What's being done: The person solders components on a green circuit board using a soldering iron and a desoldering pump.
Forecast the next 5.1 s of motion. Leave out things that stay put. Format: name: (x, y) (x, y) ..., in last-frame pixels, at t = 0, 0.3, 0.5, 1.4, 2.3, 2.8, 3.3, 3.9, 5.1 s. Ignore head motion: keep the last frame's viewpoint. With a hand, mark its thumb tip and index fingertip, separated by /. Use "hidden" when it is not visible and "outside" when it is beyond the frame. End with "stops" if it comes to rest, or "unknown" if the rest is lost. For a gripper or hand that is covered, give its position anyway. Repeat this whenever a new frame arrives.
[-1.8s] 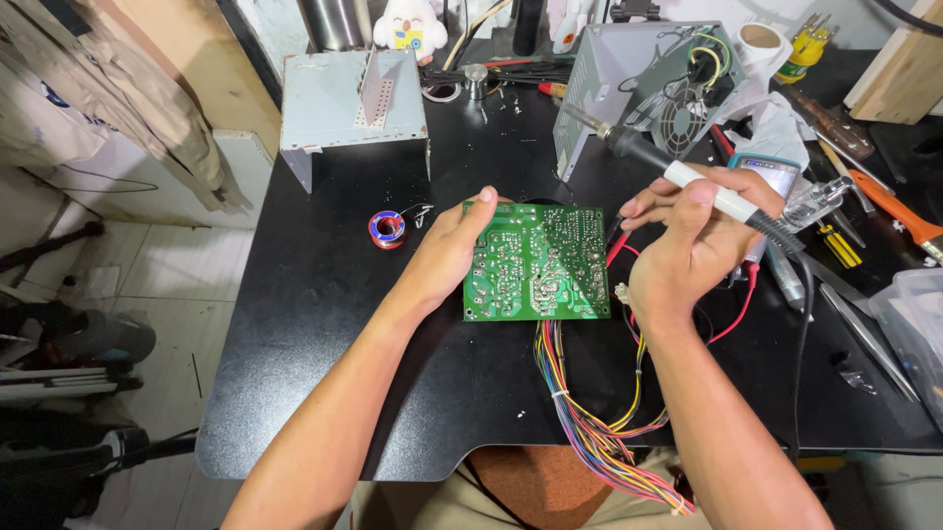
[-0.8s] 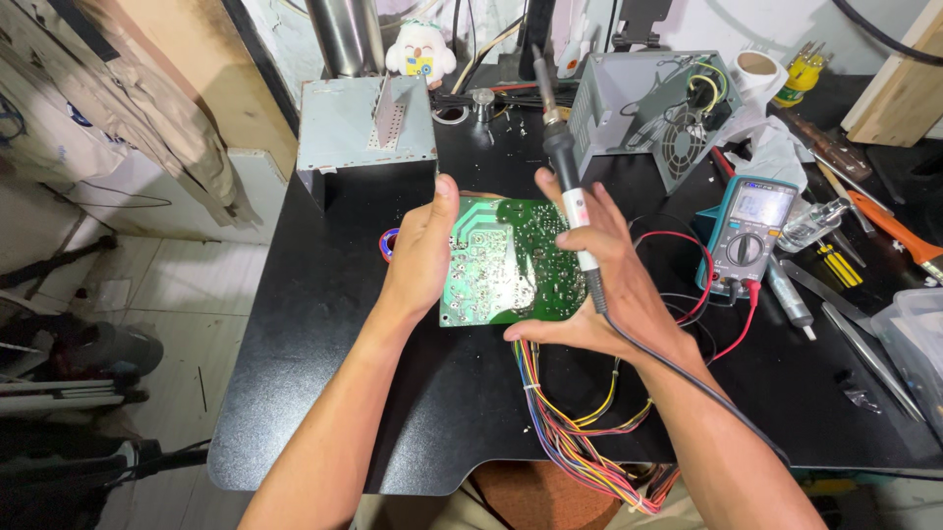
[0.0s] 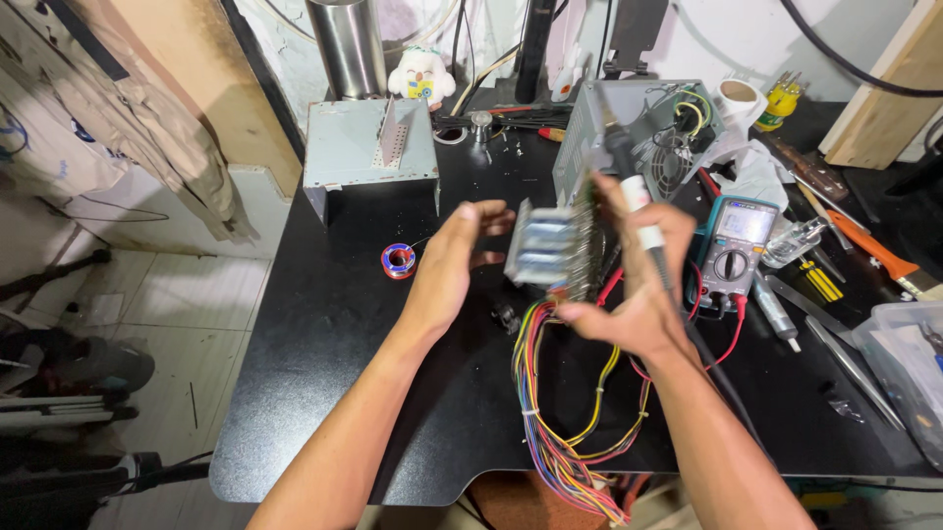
green circuit board with coloured wires: (572, 247) (672, 219) (663, 229) (549, 236) (548, 235) (548, 236) (551, 236) (605, 239) (707, 215)
white and black soldering iron: (631, 183) (728, 182) (721, 173) (713, 202) (730, 197) (707, 190) (651, 190) (672, 204) (794, 210)
left hand: (467, 207)/(504, 208) (547, 273)/(556, 246) (552, 279)/(555, 210) (467, 216)/(502, 198) (465, 216)/(500, 198) (463, 216)/(500, 202) (480, 216)/(511, 196) (514, 252)/(536, 208) (634, 337)/(614, 229)
right hand: (553, 307)/(612, 193) (687, 261)/(729, 187) (646, 276)/(695, 174) (741, 248)/(739, 206) (733, 252)/(740, 207) (671, 250)/(692, 212) (566, 279)/(628, 228) (567, 299)/(646, 226) (773, 222)/(688, 148)

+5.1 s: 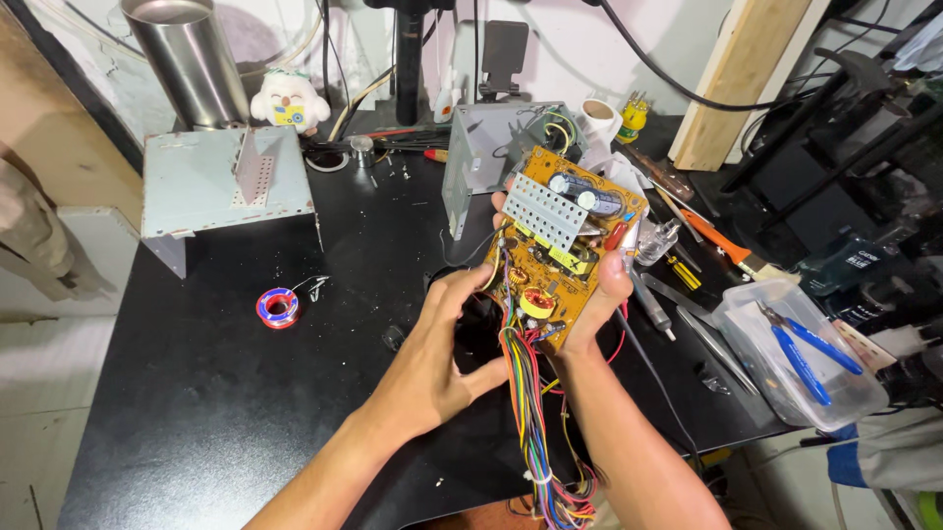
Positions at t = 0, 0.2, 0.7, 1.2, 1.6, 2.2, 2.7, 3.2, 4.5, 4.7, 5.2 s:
green circuit board with coloured wires: (563, 247) (553, 245) (527, 231) (484, 227) (473, 220) (478, 231) (475, 233) (473, 222) (478, 214) stops
white and black soldering iron: (631, 238) (624, 234) (636, 222) (605, 203) (593, 201) (593, 203) (588, 208) (585, 203) (586, 202) (598, 202) (587, 199)
left hand: (516, 370)/(483, 268) (513, 367)/(470, 269) (495, 352)/(443, 272) (465, 334)/(418, 271) (457, 329)/(422, 274) (456, 324)/(428, 257) (458, 333)/(414, 250) (444, 341)/(422, 254) (464, 348)/(431, 265) (458, 341)/(426, 260) (465, 347)/(432, 264)
right hand: (613, 254)/(541, 184) (606, 258)/(539, 200) (587, 232)/(633, 203) (549, 226)/(600, 217) (514, 238)/(576, 218) (509, 240)/(574, 217) (511, 243)/(569, 222) (530, 232)/(576, 219) (537, 229)/(578, 215) stops

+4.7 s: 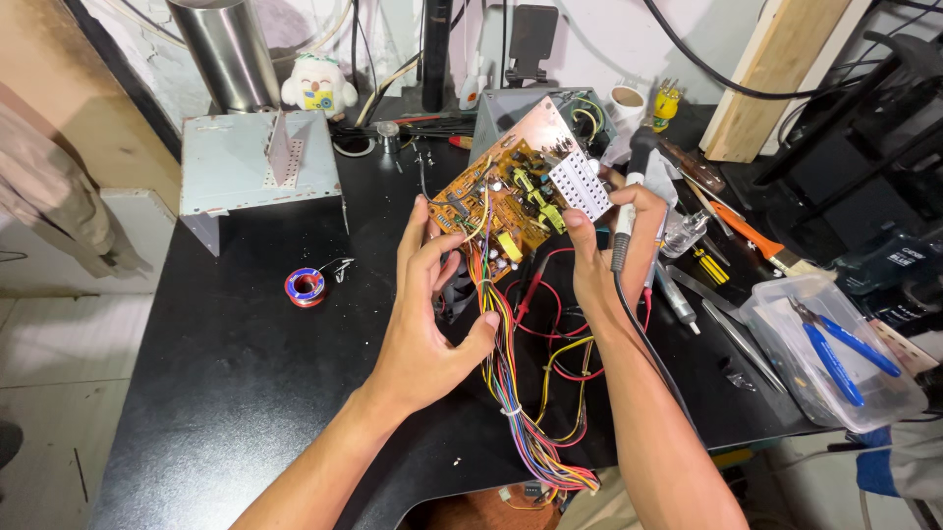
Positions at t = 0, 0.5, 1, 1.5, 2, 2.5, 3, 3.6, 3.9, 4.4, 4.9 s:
green circuit board with coloured wires: (513, 191) (511, 190) (512, 190) (511, 192) (507, 221) (501, 224) (466, 257) (437, 271) (434, 275) (423, 283) (434, 272)
white and black soldering iron: (634, 180) (623, 177) (617, 179) (618, 181) (601, 181) (567, 200) (555, 221) (508, 213) (503, 220) (489, 228) (498, 223)
left hand: (489, 313)/(461, 232) (497, 319)/(468, 236) (503, 323)/(467, 240) (510, 323)/(466, 238) (421, 246)/(392, 210) (465, 249)/(450, 199) (407, 238)/(425, 239) (384, 260)/(394, 233) (382, 238)/(412, 233) (380, 238)/(414, 240) (365, 226)/(391, 234)
right hand: (568, 210)/(616, 194) (573, 208)/(612, 191) (569, 206)/(603, 191) (571, 206)/(606, 192) (553, 214)/(595, 191) (493, 258)/(533, 227) (468, 300)/(529, 271) (456, 341)/(502, 245) (453, 344)/(491, 256) (444, 347)/(475, 266) (455, 334)/(485, 260)

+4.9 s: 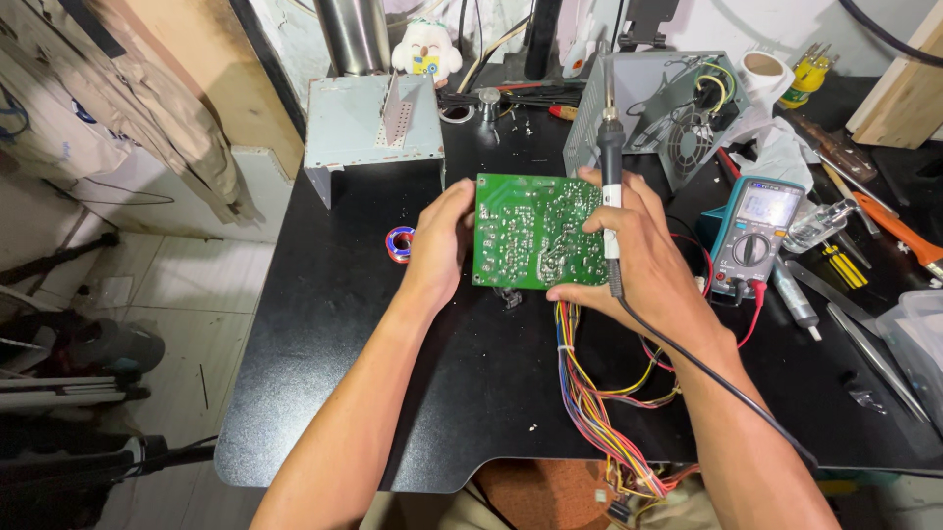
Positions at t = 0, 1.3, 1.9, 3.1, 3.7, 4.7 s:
green circuit board with coloured wires: (539, 233) (558, 231) (563, 241) (548, 247) stops
white and black soldering iron: (611, 187) (658, 185) (663, 189) (686, 206) (687, 222) (689, 226)
red and blue solder wire spool: (399, 244) (399, 244) (399, 244) (428, 197) (487, 204) (496, 222)
left hand: (467, 185)/(491, 195) (515, 229)/(509, 191) (522, 242)/(499, 198) (444, 192)/(454, 187) (506, 203)/(504, 192) (508, 225)/(508, 214)
right hand: (550, 300)/(593, 225) (646, 205)/(658, 160) (652, 197)/(658, 171) (673, 194)/(679, 194) (674, 210)/(691, 205) (681, 215)/(695, 210)

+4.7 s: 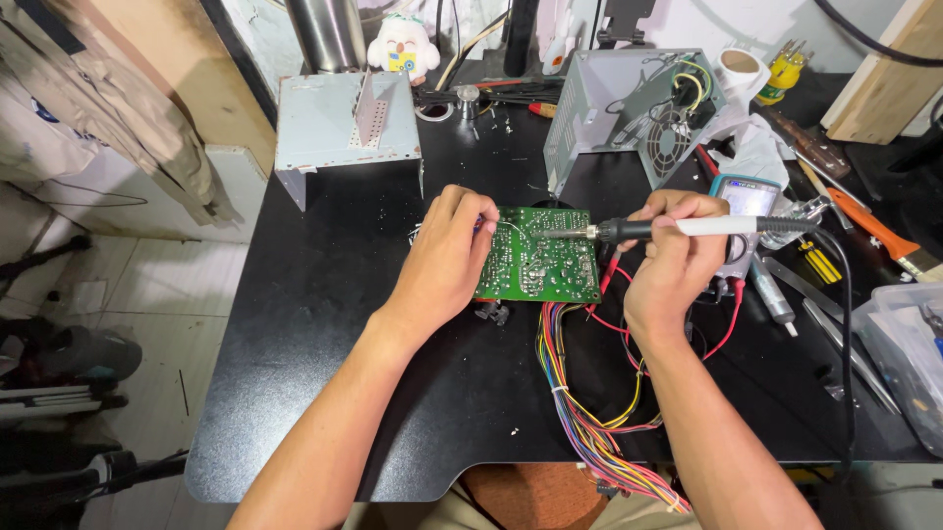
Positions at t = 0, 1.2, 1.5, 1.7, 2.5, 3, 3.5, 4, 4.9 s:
white and black soldering iron: (675, 227) (643, 234) (643, 234) (642, 234) (643, 234) (641, 238) (635, 243) (631, 249) (642, 246)
right hand: (666, 215)/(681, 210) (631, 226)/(647, 219) (631, 221)/(646, 219) (628, 215)/(644, 219) (629, 215)/(644, 225) (625, 218)/(644, 226) (619, 225)/(632, 233) (608, 237)/(631, 234) (622, 234)/(641, 234)

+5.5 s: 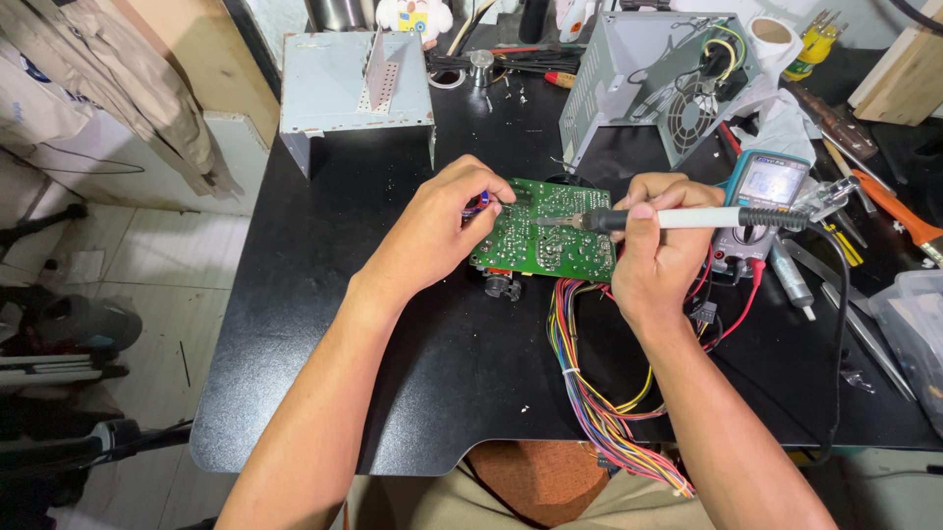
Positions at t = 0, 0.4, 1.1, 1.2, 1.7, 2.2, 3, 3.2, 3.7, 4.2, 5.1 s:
left hand: (498, 208)/(505, 198) (498, 209)/(504, 198) (499, 209)/(503, 198) (497, 213)/(501, 201) (499, 215)/(502, 204) (499, 220)/(502, 210) (499, 220)/(502, 209) (500, 221)/(501, 208) (501, 223)/(503, 211) (481, 194)/(490, 180) (490, 209)/(495, 197)
right hand: (639, 199)/(657, 208) (638, 198)/(651, 212) (647, 196)/(657, 218) (647, 202)/(660, 215) (637, 200)/(651, 225) (632, 214)/(652, 220) (627, 215)/(648, 220) (626, 217)/(650, 218) (627, 219)/(652, 217) (629, 215)/(650, 218) (641, 210)/(662, 215)

